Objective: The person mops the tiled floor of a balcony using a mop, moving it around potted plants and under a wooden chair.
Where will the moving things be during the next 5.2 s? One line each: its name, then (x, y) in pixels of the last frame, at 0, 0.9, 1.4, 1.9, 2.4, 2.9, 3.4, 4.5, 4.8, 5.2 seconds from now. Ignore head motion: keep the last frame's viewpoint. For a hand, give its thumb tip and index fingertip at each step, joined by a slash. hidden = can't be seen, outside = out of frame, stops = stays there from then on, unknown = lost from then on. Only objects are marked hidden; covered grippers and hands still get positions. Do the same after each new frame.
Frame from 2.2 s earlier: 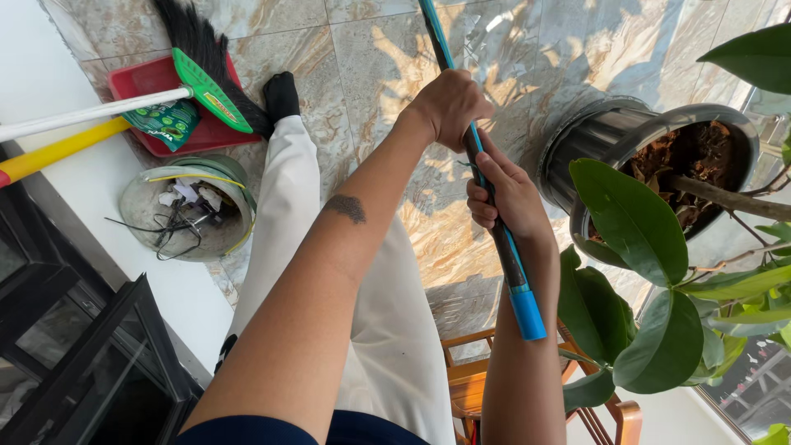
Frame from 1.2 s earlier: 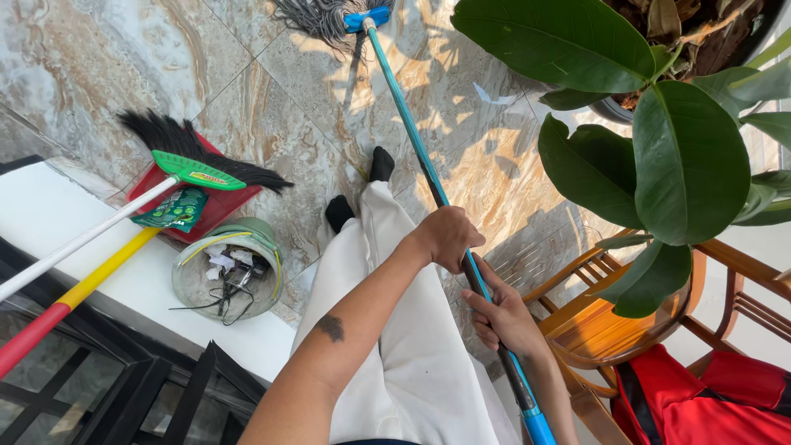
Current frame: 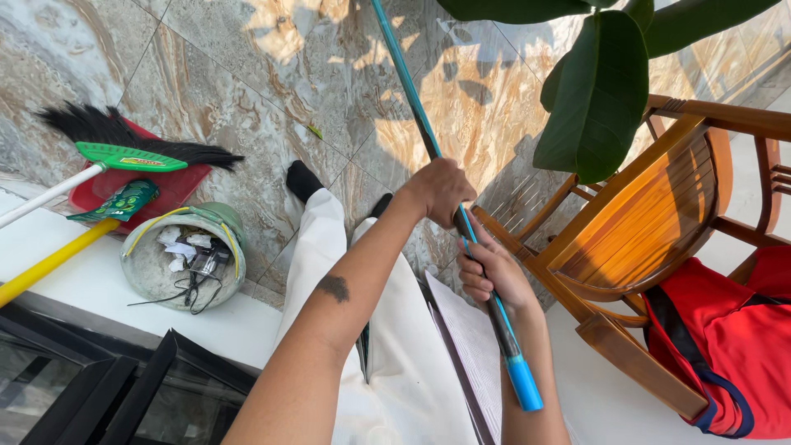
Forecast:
string mop with blue handle: (431, 146) (321, 189) (294, 222) (194, 154) (416, 209) (369, 308) (530, 299) (468, 254) (604, 237) (738, 221)
left hand: (454, 215)/(450, 205) (397, 215)/(378, 214) (367, 247)/(349, 245) (288, 167)/(266, 169) (460, 279)/(451, 270) (417, 367)/(404, 344) (510, 341)/(509, 334) (455, 296)/(451, 288) (580, 285)/(576, 280) (704, 265)/(700, 254)
right hand: (465, 243)/(458, 211) (387, 262)/(377, 217) (350, 299)/(342, 249) (264, 212)/(256, 176) (454, 329)/(457, 276) (434, 422)/(422, 360) (525, 413)/(537, 371) (476, 353)/(476, 336) (590, 322)/(588, 306) (715, 295)/(703, 275)

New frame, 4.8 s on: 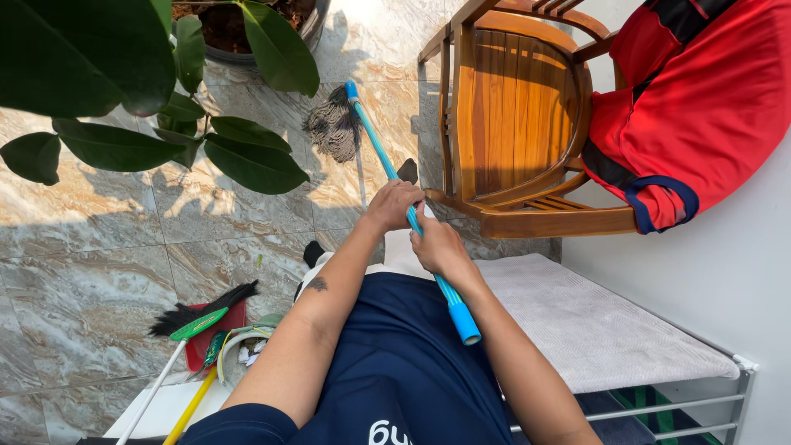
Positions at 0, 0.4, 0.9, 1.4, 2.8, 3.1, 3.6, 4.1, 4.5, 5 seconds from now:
string mop with blue handle: (392, 174) (439, 104) outside outside outside outside outside outside outside outside
left hand: (421, 208)/(415, 207) (464, 138)/(451, 136) outside outside outside outside outside outside outside outside
right hand: (412, 231)/(415, 220) (453, 160)/(445, 152) (516, 21)/(502, 7) outside outside outside outside outside outside outside

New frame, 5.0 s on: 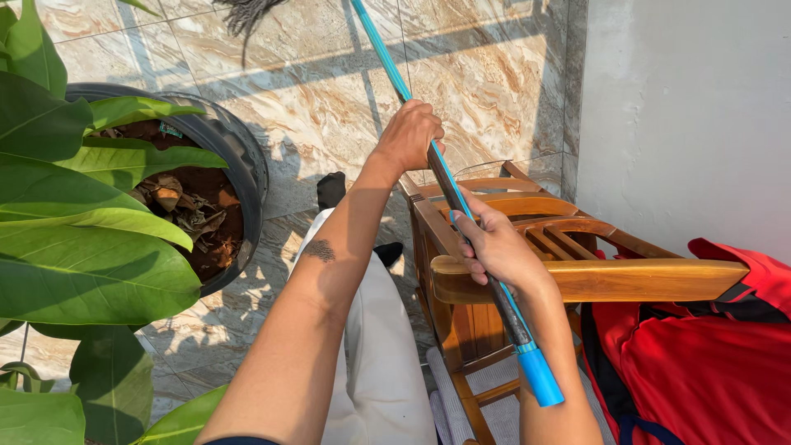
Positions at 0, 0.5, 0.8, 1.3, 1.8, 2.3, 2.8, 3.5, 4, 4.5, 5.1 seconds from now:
string mop with blue handle: (434, 151) (368, 172) (368, 165) (387, 235) (372, 345) (327, 326) (343, 256) (373, 194) (352, 132) (344, 150) (343, 267)
left hand: (436, 148)/(427, 147) (378, 166)/(366, 167) (386, 225)/(382, 219) (376, 286)/(365, 269) (374, 271)/(372, 255) (349, 279)/(353, 272) (341, 258)/(347, 245) (373, 196)/(371, 193) (354, 122)/(354, 127) (368, 197)/(367, 197) (315, 196)/(308, 186)
right hand: (449, 220)/(444, 186) (399, 232)/(388, 209) (396, 296)/(391, 269) (360, 360)/(356, 357) (379, 277)/(382, 281) (355, 277)/(359, 284) (332, 264)/(350, 244) (360, 198)/(373, 206) (332, 126)/(345, 136) (353, 210)/(364, 206) (298, 191)/(312, 199)

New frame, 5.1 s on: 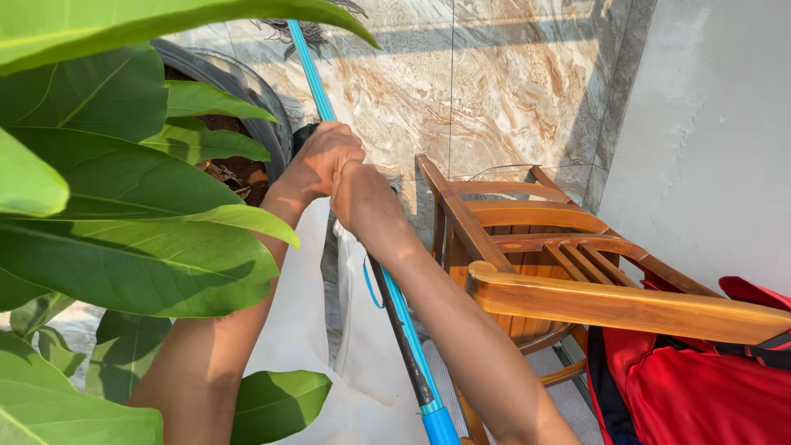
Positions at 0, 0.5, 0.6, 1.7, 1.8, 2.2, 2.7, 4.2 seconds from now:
string mop with blue handle: (373, 257) (419, 198) (426, 189) (459, 188) (460, 205) (429, 184) (462, 200) (476, 191)
left hand: (353, 180)/(348, 169) (414, 187)/(413, 184) (426, 180)/(424, 177) (461, 178)/(459, 178) (466, 194)/(464, 191) (423, 118)/(422, 112) (455, 127)/(456, 128) (478, 184)/(485, 183)
right hand: (338, 174)/(348, 183) (402, 187)/(412, 186) (413, 178)/(421, 175) (452, 172)/(463, 179) (454, 188)/(465, 194) (412, 109)/(424, 101) (447, 125)/(462, 127) (476, 176)/(479, 188)

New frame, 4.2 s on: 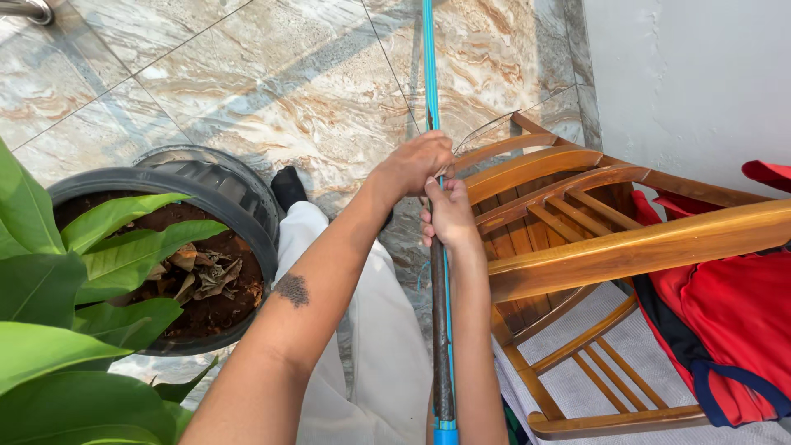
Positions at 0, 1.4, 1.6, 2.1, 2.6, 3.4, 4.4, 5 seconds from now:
string mop with blue handle: (439, 183) (378, 270) (342, 254) (341, 269) (325, 265) (393, 294) (407, 293) (365, 315)
left hand: (442, 173)/(448, 170) (355, 211)/(345, 214) (380, 277)/(372, 281) (283, 212)/(279, 219) (370, 280)/(361, 288) (419, 324)/(414, 326) (402, 235)/(401, 232) (370, 346)/(363, 347)
right hand: (428, 172)/(439, 180) (334, 229)/(351, 216) (365, 298)/(377, 276) (281, 245)/(281, 215) (352, 309)/(368, 291) (403, 342)/(418, 331) (393, 248)/(407, 242) (355, 360)/(369, 352)

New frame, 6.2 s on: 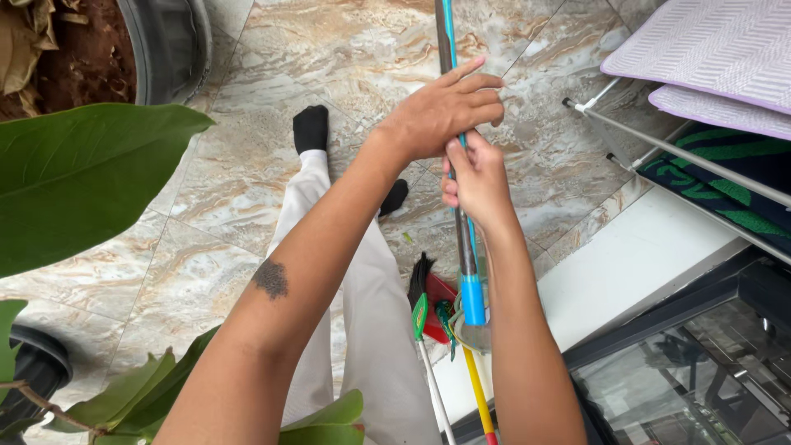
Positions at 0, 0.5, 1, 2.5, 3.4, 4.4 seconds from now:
string mop with blue handle: (460, 140) (432, 137) outside (396, 20) (357, 170) (440, 132)
left hand: (460, 119)/(489, 101) (407, 142)/(455, 89) (363, 28)/outside outside (322, 119)/(320, 103) (399, 165)/(415, 134)
right hand: (450, 141)/(445, 133) (437, 213)/(443, 191) outside (394, 45)/(399, 79) (373, 208)/(388, 223) (435, 159)/(416, 180)

